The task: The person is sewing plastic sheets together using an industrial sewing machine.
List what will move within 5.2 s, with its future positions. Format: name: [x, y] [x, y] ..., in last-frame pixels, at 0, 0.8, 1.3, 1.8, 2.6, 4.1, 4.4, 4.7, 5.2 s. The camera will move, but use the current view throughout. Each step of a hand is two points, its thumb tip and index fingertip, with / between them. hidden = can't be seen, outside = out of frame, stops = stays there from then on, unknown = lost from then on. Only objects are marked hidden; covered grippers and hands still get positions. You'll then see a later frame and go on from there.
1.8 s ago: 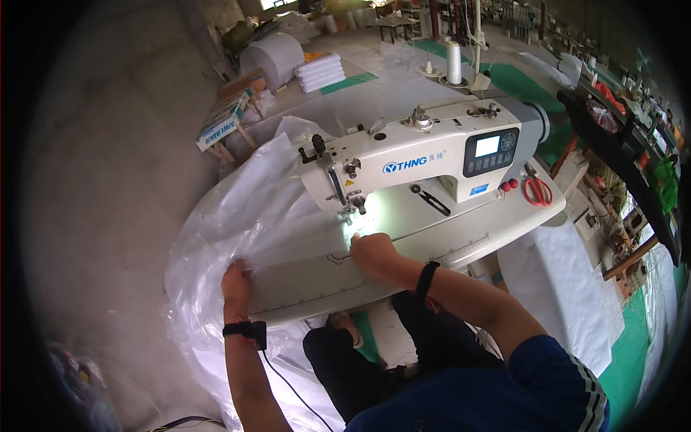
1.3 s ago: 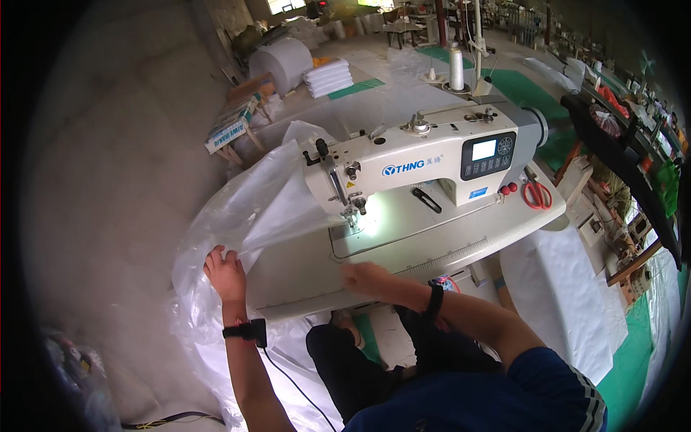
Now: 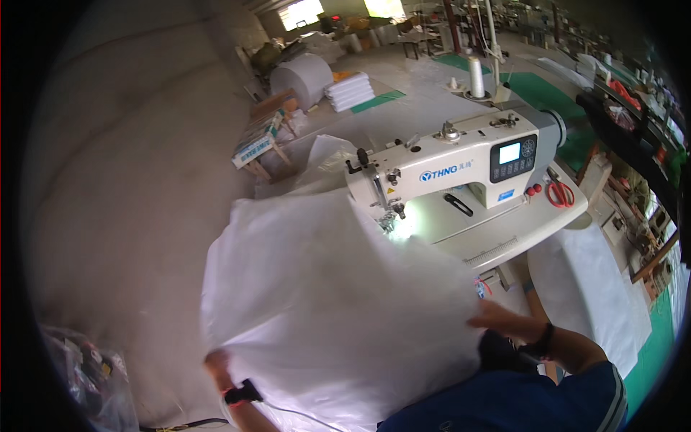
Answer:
large translucent plastic sheet: [329, 308] [320, 330] [335, 338] [359, 281] [348, 316] outside stops
white woven plastic sheet: hidden hidden hidden hidden [580, 305] [550, 325] [511, 309] [418, 272] [274, 321]
white woven plastic sheet: hidden hidden hidden hidden hidden hidden hidden [578, 247] [572, 286]
left hand: [222, 354]/[218, 354] [429, 361]/[426, 341] [399, 358]/[399, 356] [339, 260]/[330, 247] [338, 260]/[326, 251] [530, 306]/[537, 313] [490, 281]/[481, 276] [235, 269]/[237, 264] [235, 404]/[235, 400]
right hand: [465, 327]/[463, 314] [401, 360]/[395, 361] [412, 350]/[399, 345] [541, 299]/[538, 295] [611, 380]/[608, 382] [582, 333]/[591, 318] [591, 292]/[586, 290] [616, 266]/[612, 262] [597, 291]/[605, 280]

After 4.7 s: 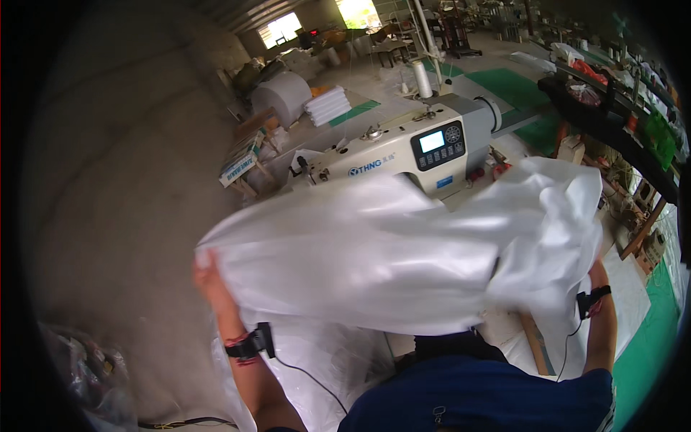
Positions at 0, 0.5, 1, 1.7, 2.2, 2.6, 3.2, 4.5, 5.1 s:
large translucent plastic sheet: [318, 373] [318, 373] [318, 373] [354, 301] [359, 272] [359, 272] [242, 320] [252, 333] [249, 331]
white woven plastic sheet: [356, 254] [255, 315] [293, 339] [289, 327] [289, 320] [289, 318] [292, 320] [292, 315] [286, 314]
white woven plastic sheet: [545, 227] [545, 267] stops
left hand: [208, 254]/[211, 251] [221, 390]/[223, 389] [244, 413]/[247, 425] [329, 248]/[321, 237] [313, 229]/[309, 232] [333, 238]/[325, 236] [329, 238]/[329, 238] [343, 225]/[344, 230] [340, 229]/[337, 238]
right hand: [591, 241]/[586, 238] [575, 269]/[583, 257] [425, 305]/[425, 308] [367, 335]/[379, 340] [330, 329]/[334, 323] [365, 316]/[371, 325] [337, 240]/[340, 243] [367, 266]/[374, 273] [349, 245]/[350, 243]

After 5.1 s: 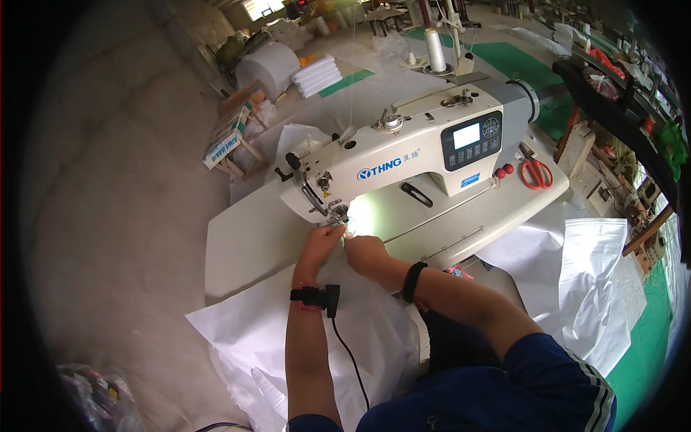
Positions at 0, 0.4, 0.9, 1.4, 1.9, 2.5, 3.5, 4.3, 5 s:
large translucent plastic sheet: [254, 400] [248, 399] [257, 399] [254, 401] [263, 413] [262, 412] [262, 418] [212, 362] outside
white woven plastic sheet: [286, 335] [287, 335] [283, 327] [279, 322] [284, 321] [283, 319] [278, 326] [256, 281] [278, 311]
left hand: [341, 232]/[338, 241] [341, 233]/[334, 233] [349, 250]/[344, 236] [345, 250]/[342, 240] [356, 253]/[352, 243] [356, 247]/[351, 237] [349, 245]/[347, 237] [271, 275]/[270, 266] [280, 319]/[277, 306]
right hand: [354, 251]/[354, 248] [361, 267]/[357, 246] [352, 263]/[355, 257] [351, 263]/[352, 250] [367, 260]/[365, 257] [349, 201]/[347, 210] [372, 269]/[373, 271] [302, 320]/[297, 319] [358, 387]/[352, 375]

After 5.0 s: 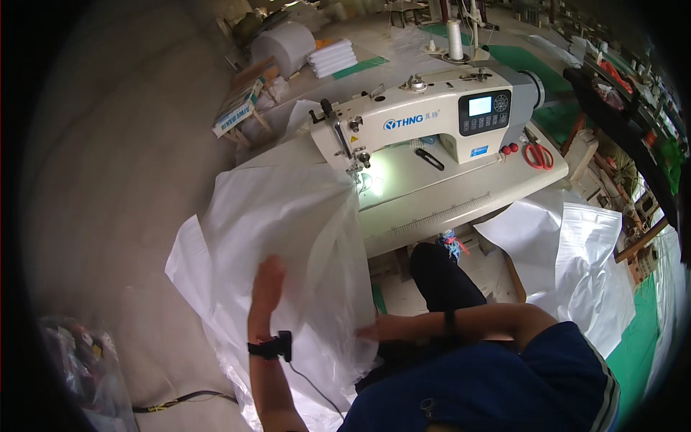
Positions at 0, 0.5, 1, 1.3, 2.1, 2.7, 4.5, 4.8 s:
large translucent plastic sheet: [246, 394] outside outside outside outside outside [254, 397] [260, 381]
white woven plastic sheet: [283, 265] [291, 277] [289, 290] [291, 283] [300, 296] [295, 295] [288, 280] [289, 259]
left hand: [283, 273]/[282, 260] [295, 273]/[285, 264] [304, 324]/[284, 321] [301, 304]/[284, 290] [364, 322]/[361, 323] [368, 319]/[367, 315] [391, 298]/[386, 302] [384, 275]/[379, 277]
right hand: [360, 345]/[352, 334] [411, 339]/[415, 330] [375, 324]/[380, 323] [375, 334]/[372, 333] [372, 361]/[371, 362] [387, 325]/[391, 320] [375, 243]/[377, 220] [374, 245]/[373, 221]

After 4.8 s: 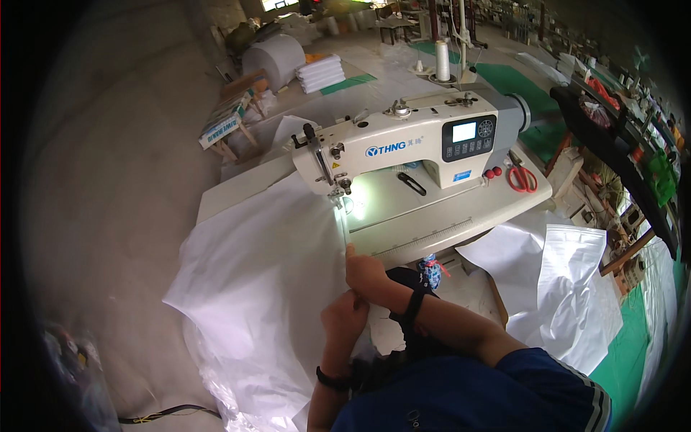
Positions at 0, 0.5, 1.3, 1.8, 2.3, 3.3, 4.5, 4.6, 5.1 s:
large translucent plastic sheet: [243, 402] [233, 376] [223, 395] [199, 341] [265, 353] [239, 418] [304, 365] stops
white woven plastic sheet: [270, 281] [268, 256] [246, 252] [246, 238] [256, 229] [247, 263] [254, 235] [250, 237] [250, 261]
left hand: [364, 300]/[359, 301] [291, 296]/[278, 285] [272, 276]/[263, 264] [256, 268]/[256, 255] [255, 256]/[248, 233] [267, 311]/[243, 297] [255, 261]/[241, 247] [256, 264]/[246, 257] [258, 293]/[245, 296]
right hand: [355, 269]/[354, 244] [352, 255]/[351, 235] [354, 304]/[353, 313] [304, 296]/[302, 297] [289, 307]/[281, 306] [306, 331]/[306, 326] [360, 339]/[369, 334] [351, 340]/[360, 333] [310, 340]/[318, 328]

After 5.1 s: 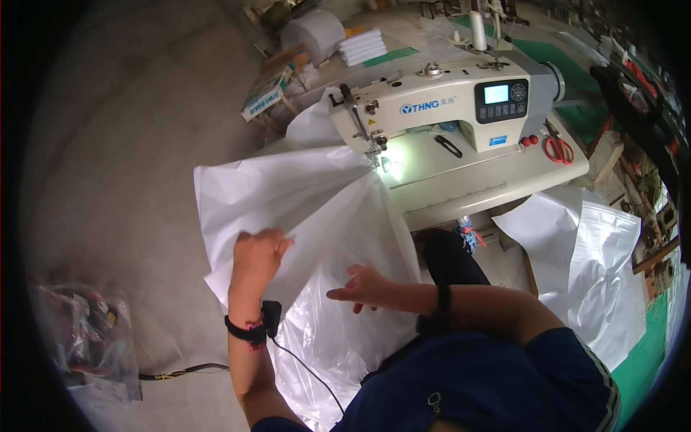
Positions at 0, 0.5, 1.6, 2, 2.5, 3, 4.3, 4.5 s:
large translucent plastic sheet: [329, 351] [329, 351] [281, 398] [289, 420] [296, 413] [292, 408] [268, 365] [271, 363]
white woven plastic sheet: [286, 211] [299, 238] [313, 268] [311, 272] [315, 275] [313, 269] [312, 244] [313, 251]
left hand: [291, 242]/[278, 244] [339, 298]/[337, 301] [396, 340]/[392, 318] [376, 335]/[370, 337] [388, 337]/[380, 334] [389, 336]/[382, 335] [395, 346]/[386, 352] [414, 347]/[404, 350]
right hand: [338, 292]/[348, 283] [328, 359]/[335, 360] [413, 245]/[412, 251] [395, 386]/[392, 380] [404, 363]/[408, 351] [400, 351]/[415, 349] [374, 288]/[372, 281] [396, 221]/[401, 215]

